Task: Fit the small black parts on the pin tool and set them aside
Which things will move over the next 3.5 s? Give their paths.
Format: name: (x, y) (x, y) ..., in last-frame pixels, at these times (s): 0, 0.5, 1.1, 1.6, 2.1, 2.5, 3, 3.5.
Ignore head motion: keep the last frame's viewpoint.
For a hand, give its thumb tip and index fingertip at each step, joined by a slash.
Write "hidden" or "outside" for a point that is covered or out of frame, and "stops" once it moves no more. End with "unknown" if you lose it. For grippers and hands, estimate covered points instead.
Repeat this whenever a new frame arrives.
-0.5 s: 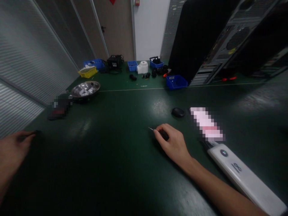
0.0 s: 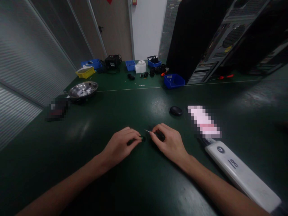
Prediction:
black-handled pin tool: (158, 136) (157, 138) (156, 141) (155, 142) (157, 139) (157, 139) (156, 142) (158, 136)
left hand: (138, 141)/(140, 140) (140, 137)/(144, 132) (140, 140)/(146, 137) (139, 141)/(148, 137) (139, 137)/(144, 133) (139, 137)/(144, 134) (141, 142)/(147, 139) (140, 140)/(149, 129)
right hand: (152, 133)/(153, 135) (151, 136)/(153, 137) (149, 139)/(150, 139) (148, 140)/(148, 141) (151, 137)/(151, 138) (151, 137)/(152, 138) (149, 139)/(149, 139) (152, 133)/(153, 135)

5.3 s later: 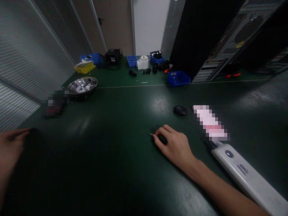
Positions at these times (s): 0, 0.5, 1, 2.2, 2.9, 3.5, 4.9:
small black part: hidden hidden (60, 121) (140, 139) (136, 136) (144, 137) hidden

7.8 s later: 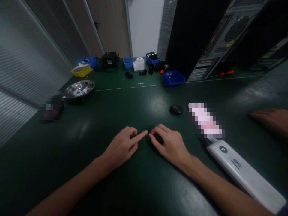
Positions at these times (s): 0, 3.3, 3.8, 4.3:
small black part: (134, 137) hidden hidden (64, 123)

